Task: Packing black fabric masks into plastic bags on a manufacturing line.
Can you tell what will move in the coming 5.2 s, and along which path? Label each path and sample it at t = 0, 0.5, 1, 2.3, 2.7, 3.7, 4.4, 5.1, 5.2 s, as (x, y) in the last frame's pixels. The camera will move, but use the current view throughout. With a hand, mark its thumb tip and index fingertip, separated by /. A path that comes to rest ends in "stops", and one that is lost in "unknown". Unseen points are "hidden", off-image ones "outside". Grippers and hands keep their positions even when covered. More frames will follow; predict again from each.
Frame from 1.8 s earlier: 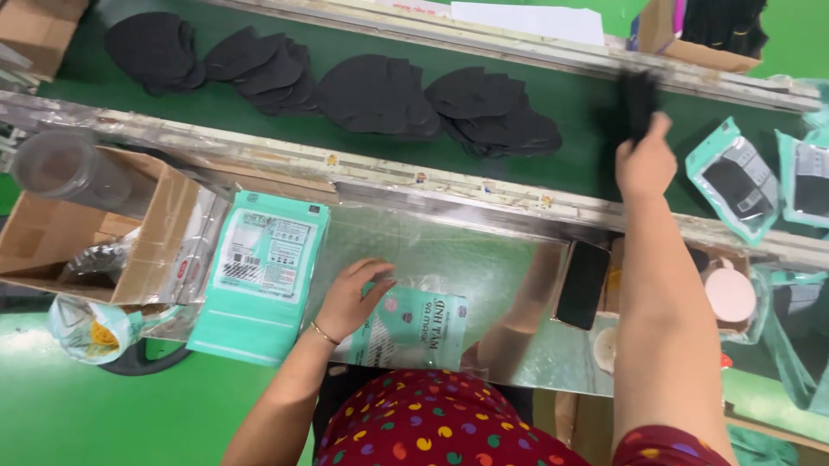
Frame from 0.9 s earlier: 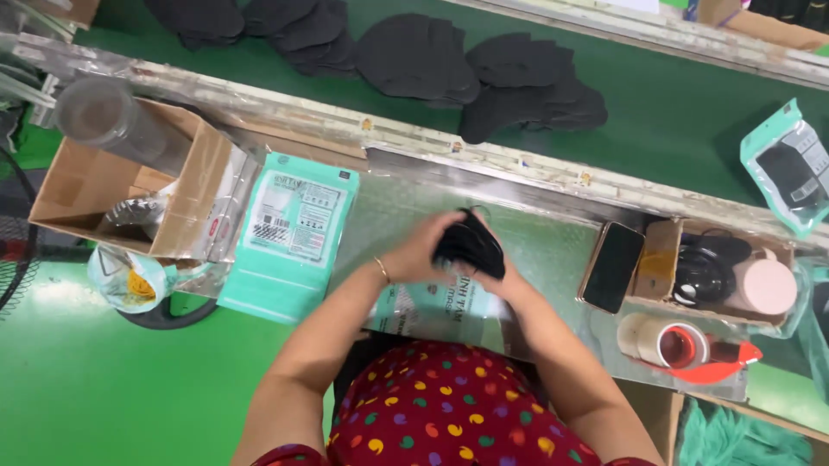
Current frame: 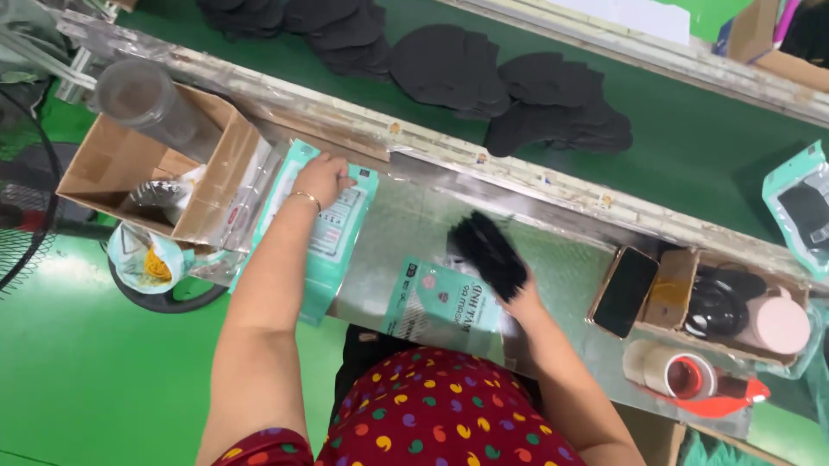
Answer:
stack of black masks: (488, 254) (504, 246) (451, 264) (726, 180) (822, 181) (822, 181) hidden hidden hidden
stack of black masks: (557, 104) (557, 104) (557, 104) (557, 104) (557, 104) (717, 126) (495, 238) (486, 262) (490, 261)
teal plastic mask bag: (315, 227) (412, 233) (435, 279) (785, 176) outside stops
left hand: (353, 185)/(342, 177) (435, 269)/(450, 262) (454, 238)/(454, 238) (455, 234)/(458, 216) (461, 264)/(466, 249) (447, 266)/(450, 246) (467, 280)/(467, 206) (458, 267)/(469, 218) (450, 258)/(469, 230)
right hand: (498, 262)/(493, 244) (481, 255)/(484, 243) (467, 282)/(462, 279) (703, 233)/(698, 226) (643, 172)/(688, 165) (680, 152)/(770, 116) (484, 276)/(503, 245) (476, 284)/(499, 235) (485, 276)/(500, 233)

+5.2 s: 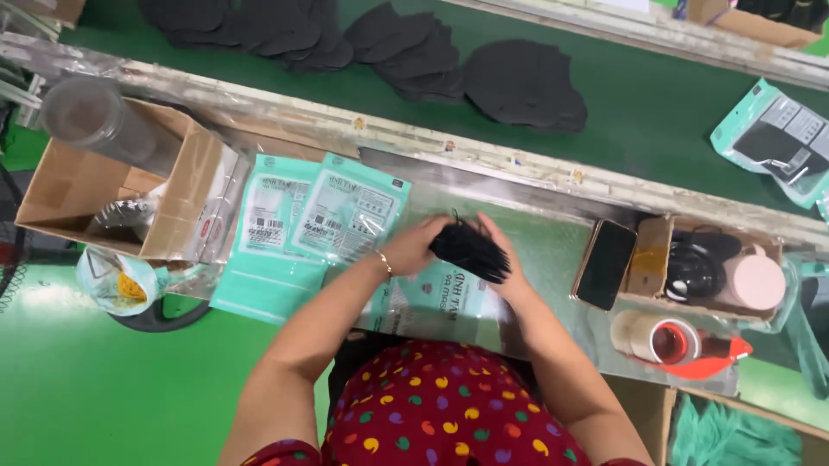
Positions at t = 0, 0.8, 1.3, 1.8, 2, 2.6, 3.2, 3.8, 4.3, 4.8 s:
stack of black masks: (470, 251) (493, 251) (492, 243) (450, 257) (444, 260) (437, 269) (447, 285) (455, 277) (802, 158) (788, 164)
stack of black masks: (523, 85) (523, 85) (523, 85) (523, 85) (523, 85) (523, 85) (523, 85) (523, 85) (523, 85) (713, 74)
teal plastic mask bag: (346, 211) (349, 227) (405, 234) (424, 279) (431, 280) (442, 275) (451, 284) (459, 275) (797, 148) (764, 156)
left hand: (432, 251)/(450, 222) (378, 202)/(373, 194) (427, 272)/(444, 265) (438, 229)/(431, 229) (440, 227)/(438, 229) (457, 245)/(456, 242) (470, 250)/(461, 245) (472, 253)/(462, 246) (440, 228)/(443, 218) (429, 236)/(430, 226)
right hand: (467, 267)/(480, 223) (487, 273)/(484, 253) (471, 260)/(472, 243) (459, 286)/(458, 284) (460, 280)/(454, 273) (463, 283)/(461, 279) (482, 259)/(485, 244) (480, 264)/(495, 262) (740, 168)/(729, 158) (661, 119)/(737, 86)

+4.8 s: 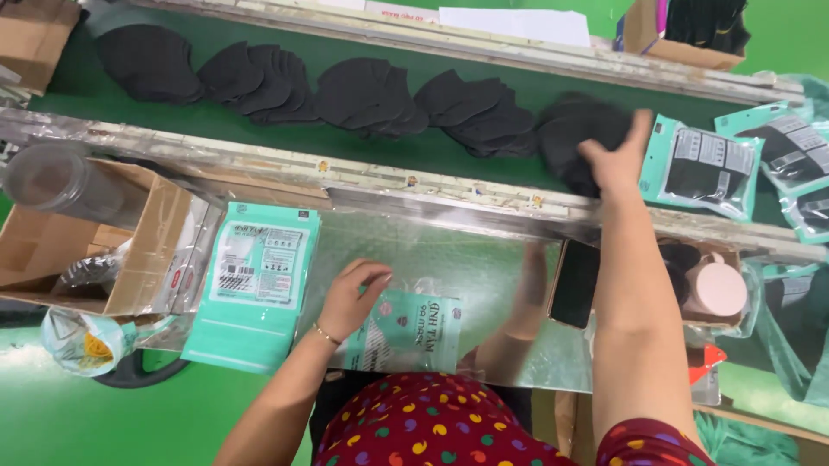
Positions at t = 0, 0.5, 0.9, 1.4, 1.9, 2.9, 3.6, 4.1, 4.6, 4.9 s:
stack of black masks: (583, 142) (418, 276) (409, 293) (415, 288) (415, 304) (415, 315) (408, 351) (426, 327) (688, 169) (688, 169)
stack of black masks: (475, 113) (475, 113) (475, 113) (475, 113) (475, 113) (475, 113) (475, 113) (475, 113) (475, 113) (592, 108)
teal plastic mask bag: (255, 283) (255, 283) (255, 283) (246, 304) (252, 297) (383, 351) (409, 349) (431, 329) (668, 188) (668, 188)
left hand: (386, 283)/(387, 273) (402, 289)/(404, 253) (394, 288)/(394, 252) (273, 245)/(263, 234) (278, 243)/(270, 239) (392, 284)/(389, 284) (427, 306)/(416, 301) (426, 292)/(421, 287) (420, 290)/(421, 276) (399, 300)/(401, 287)
right hand: (586, 145)/(645, 110) (484, 297)/(512, 231) (424, 302)/(428, 263) (437, 297)/(432, 279) (438, 308)/(440, 286) (419, 333)/(416, 313) (437, 316)/(438, 297) (458, 305)/(471, 306) (579, 169)/(594, 131) (595, 149)/(592, 121)

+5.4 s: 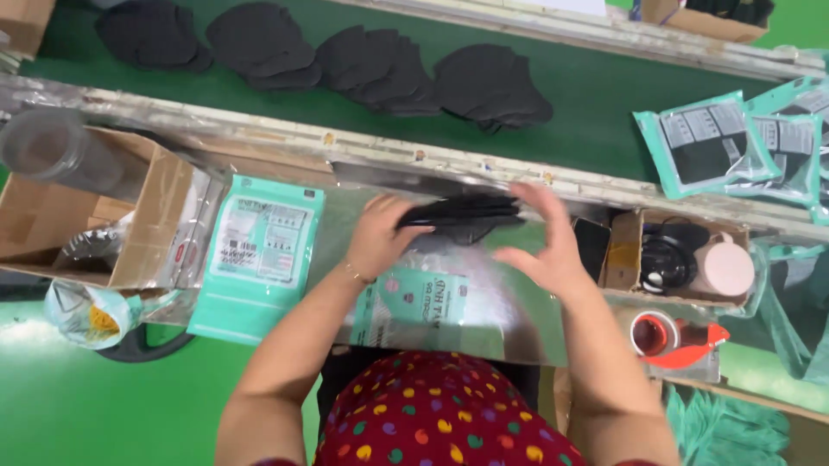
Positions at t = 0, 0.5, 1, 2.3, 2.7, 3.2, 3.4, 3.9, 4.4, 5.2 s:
stack of black masks: (460, 217) (436, 255) (455, 255) (449, 231) (463, 237) (471, 234) (456, 246) (420, 287) (420, 290) (776, 84)
teal plastic mask bag: (259, 256) (259, 256) (259, 256) (360, 220) (390, 215) (410, 216) (404, 237) (411, 286) (425, 287) (782, 83)
left hand: (424, 240)/(420, 214) (421, 286)/(427, 235) (329, 216)/(334, 205) (372, 243)/(388, 231) (394, 260)/(404, 251) (402, 267)/(413, 256) (411, 273)/(426, 264) (430, 246)/(433, 247) (441, 259)/(434, 255) (426, 254)/(430, 232)
right hand: (487, 264)/(526, 196) (428, 276)/(471, 211) (453, 270)/(459, 236) (437, 255)/(436, 238) (444, 256)/(444, 242) (456, 254)/(455, 239) (439, 266)/(441, 249) (429, 298)/(422, 280) (446, 264)/(448, 260) (631, 88)/(669, 62)

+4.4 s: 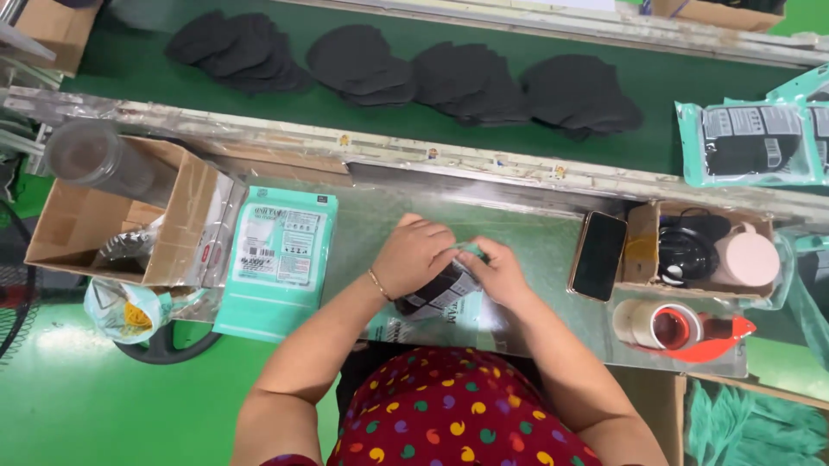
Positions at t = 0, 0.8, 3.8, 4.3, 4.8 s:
stack of black masks: (434, 286) (803, 59) hidden hidden hidden
stack of black masks: (579, 95) (579, 95) hidden hidden (361, 153)
teal plastic mask bag: (438, 282) (810, 58) hidden hidden hidden
left hand: (453, 254)/(446, 249) (439, 249)/(441, 227) unknown
right hand: (459, 259)/(461, 256) (646, 73)/(685, 44) (771, 213)/(768, 210) (754, 184)/(783, 173) (807, 252)/outside

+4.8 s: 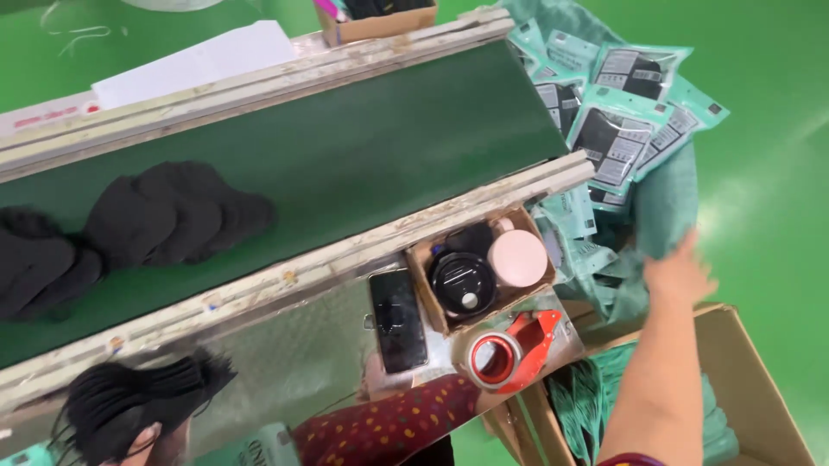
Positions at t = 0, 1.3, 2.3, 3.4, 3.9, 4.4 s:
stack of black masks: (140, 401) outside outside outside outside outside
left hand: (165, 440)/(159, 426) outside outside outside outside outside
right hand: (643, 248)/(673, 235) outside outside/(305, 444) outside/(291, 461) outside outside

